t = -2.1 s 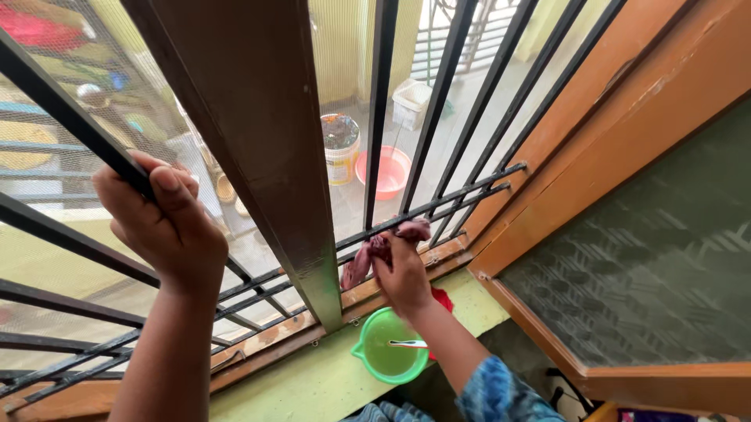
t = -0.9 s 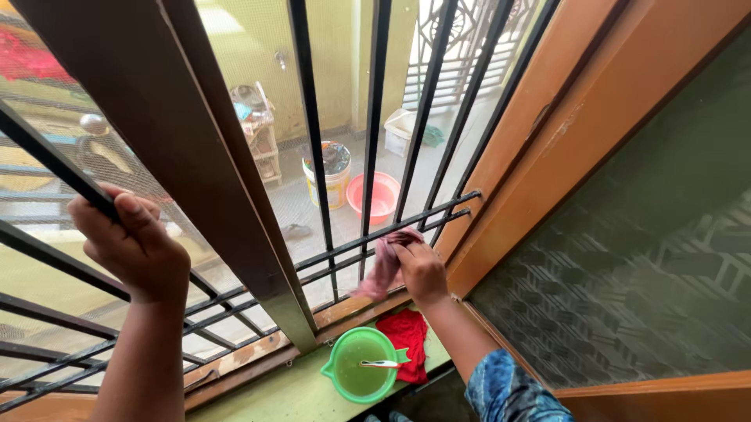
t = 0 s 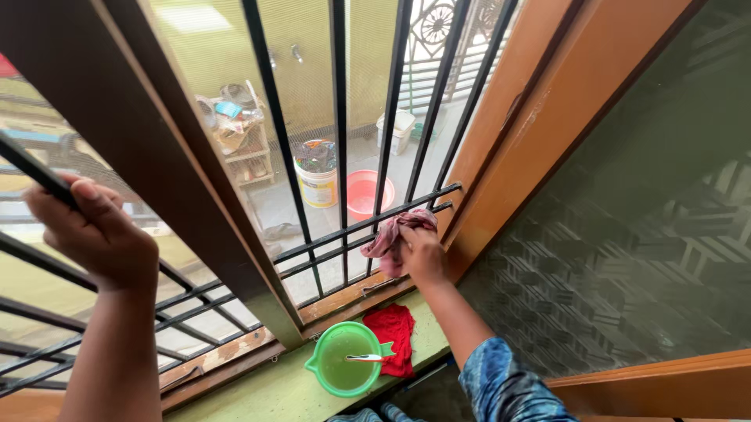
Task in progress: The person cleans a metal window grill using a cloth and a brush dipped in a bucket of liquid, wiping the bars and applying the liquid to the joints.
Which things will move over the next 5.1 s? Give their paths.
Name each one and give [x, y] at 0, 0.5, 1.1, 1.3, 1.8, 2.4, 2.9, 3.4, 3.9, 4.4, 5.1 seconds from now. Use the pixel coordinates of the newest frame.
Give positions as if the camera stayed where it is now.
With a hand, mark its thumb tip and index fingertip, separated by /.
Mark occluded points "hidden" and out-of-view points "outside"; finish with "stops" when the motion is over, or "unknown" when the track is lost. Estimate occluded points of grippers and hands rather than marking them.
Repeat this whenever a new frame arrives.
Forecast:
pink cleaning cloth: [393, 237] [414, 220] [423, 225] [422, 220] [329, 284] [308, 286] [314, 297] [321, 306] [332, 258] [339, 280] [366, 292]
left hand: [79, 194]/[85, 192] [79, 185]/[84, 188] [82, 189]/[88, 197] [79, 197]/[85, 196] [74, 188]/[83, 196] [76, 195]/[87, 202] [71, 204]/[79, 206] [60, 199]/[65, 197] [68, 213]/[63, 204] [66, 210]/[63, 205] [50, 209]/[46, 200]
right hand: [404, 242]/[401, 226] [406, 227]/[411, 214] [427, 213]/[436, 210] [422, 213]/[439, 200] [343, 285]/[341, 269] [312, 277]/[317, 257] [315, 289]/[322, 266] [334, 303]/[328, 285] [335, 255]/[335, 246] [342, 276]/[342, 265] [374, 291]/[375, 272]

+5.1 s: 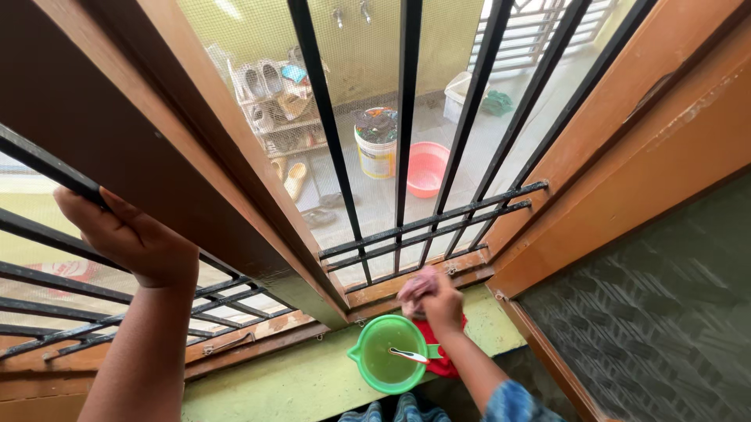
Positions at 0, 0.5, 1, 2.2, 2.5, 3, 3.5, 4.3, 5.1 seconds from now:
pink cleaning cloth: [417, 291] [414, 243] [414, 262] [444, 252] [444, 264] [490, 223] [479, 225] [475, 246] [435, 281]
left hand: [101, 190]/[100, 179] [110, 197]/[111, 187] [111, 191]/[107, 179] [121, 195]/[73, 169] [129, 186]/[92, 168] [138, 189]/[117, 174] [152, 191]/[132, 175] [148, 191]/[127, 175] [140, 189]/[119, 171]
right hand: [426, 291]/[429, 269] [420, 241]/[424, 227] [416, 263]/[425, 250] [438, 254]/[453, 238] [452, 259]/[455, 244] [486, 218]/[514, 209] [480, 225]/[487, 218] [459, 252]/[485, 232] [450, 269]/[458, 266]

